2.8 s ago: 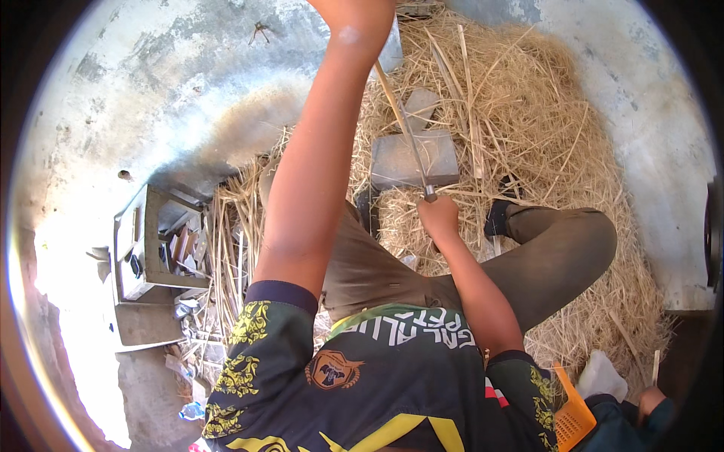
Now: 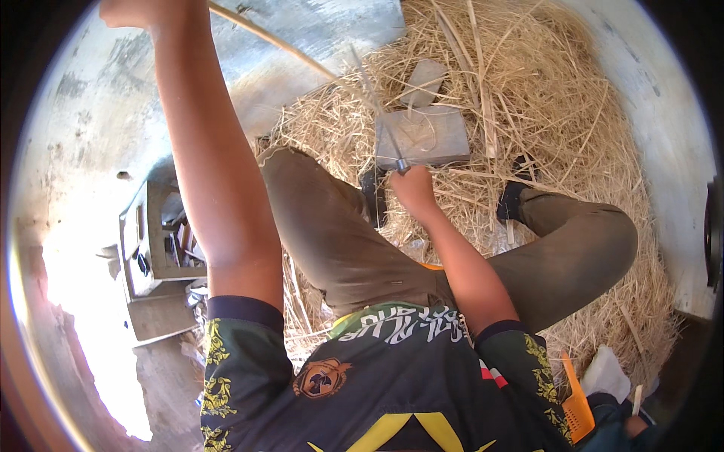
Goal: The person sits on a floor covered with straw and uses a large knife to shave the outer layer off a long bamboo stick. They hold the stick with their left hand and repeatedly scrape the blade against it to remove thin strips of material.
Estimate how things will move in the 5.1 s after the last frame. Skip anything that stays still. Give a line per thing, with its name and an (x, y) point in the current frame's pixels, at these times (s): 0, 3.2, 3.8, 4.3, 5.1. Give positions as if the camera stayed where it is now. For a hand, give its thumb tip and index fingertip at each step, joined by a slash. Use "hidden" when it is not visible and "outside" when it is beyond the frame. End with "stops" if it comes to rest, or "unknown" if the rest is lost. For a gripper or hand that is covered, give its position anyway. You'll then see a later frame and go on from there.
large knife with wooden handle: (386, 128) (416, 153) (417, 145) (439, 149) (432, 146)
right hand: (396, 178)/(402, 188) (417, 186)/(423, 192) (422, 184)/(426, 191) (431, 159)/(434, 168) (435, 185)/(440, 191)

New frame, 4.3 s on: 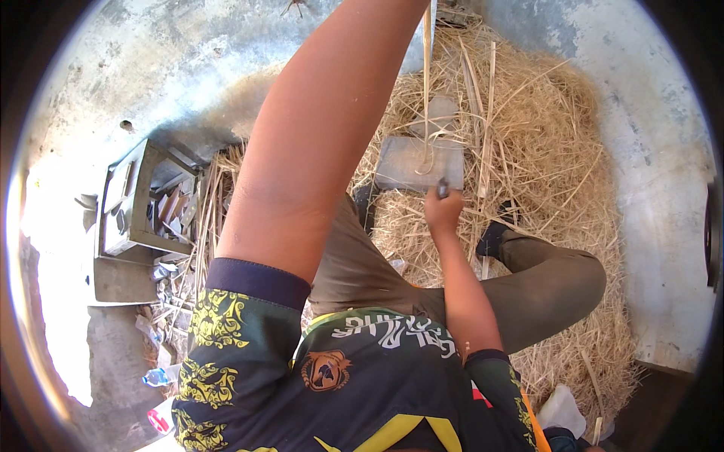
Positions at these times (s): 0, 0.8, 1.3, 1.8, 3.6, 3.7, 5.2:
large knife with wooden handle: (443, 179) (434, 176) (488, 121) (440, 151) (403, 60) (403, 68) (390, 114)
long thin bamboo stick: hidden hidden hidden hidden (405, 17) (404, 23) (379, 48)
right hand: (434, 186)/(435, 194) (429, 211)/(431, 218) (441, 179)/(441, 188) (431, 198)/(433, 209) (389, 134)/(394, 150) (389, 137)/(394, 152) (382, 172)/(386, 186)

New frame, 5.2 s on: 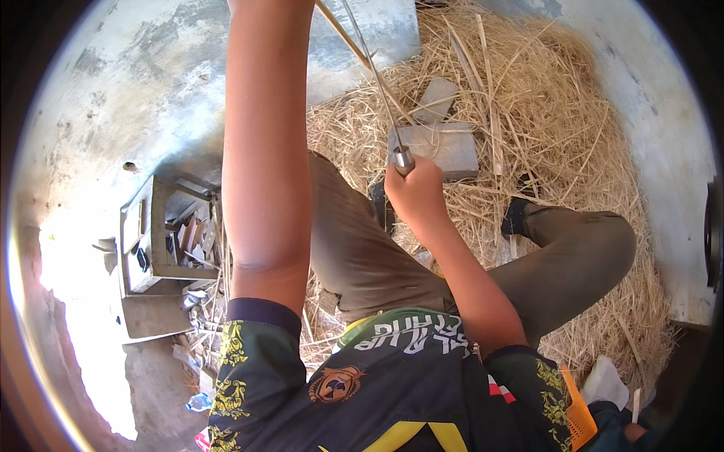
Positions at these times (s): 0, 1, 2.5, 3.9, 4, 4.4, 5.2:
large knife with wooden handle: (387, 107) (400, 122) (410, 6) (439, 106) (435, 95) (439, 52) (459, 53)
long thin bamboo stick: (351, 43) (246, 187) (318, 278) stops
right hand: (390, 168)/(397, 181) (457, 171)/(471, 172) (397, 31)/(417, 31) (439, 88)/(449, 93) (439, 76)/(449, 82) outside (465, 15)/(480, 23)

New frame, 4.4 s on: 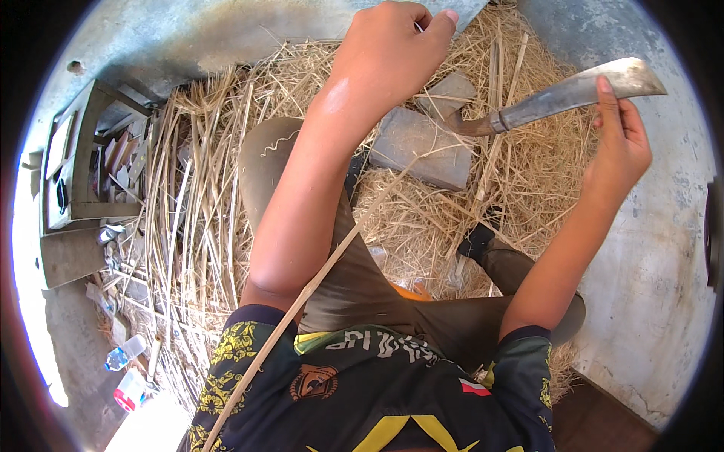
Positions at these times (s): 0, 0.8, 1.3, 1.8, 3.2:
large knife with wooden handle: (543, 104) (550, 111) (501, 133) (579, 120) (586, 150)
left hand: (456, 13)/(425, 45) (455, 24)/(426, 49) (459, 21)/(432, 46) (473, 103)/(458, 74) (465, 130)/(459, 116)
right hand: (605, 82)/(604, 84) (592, 95)/(589, 104) (529, 112)/(529, 115) (640, 111)/(639, 109) (665, 168)/(654, 171)

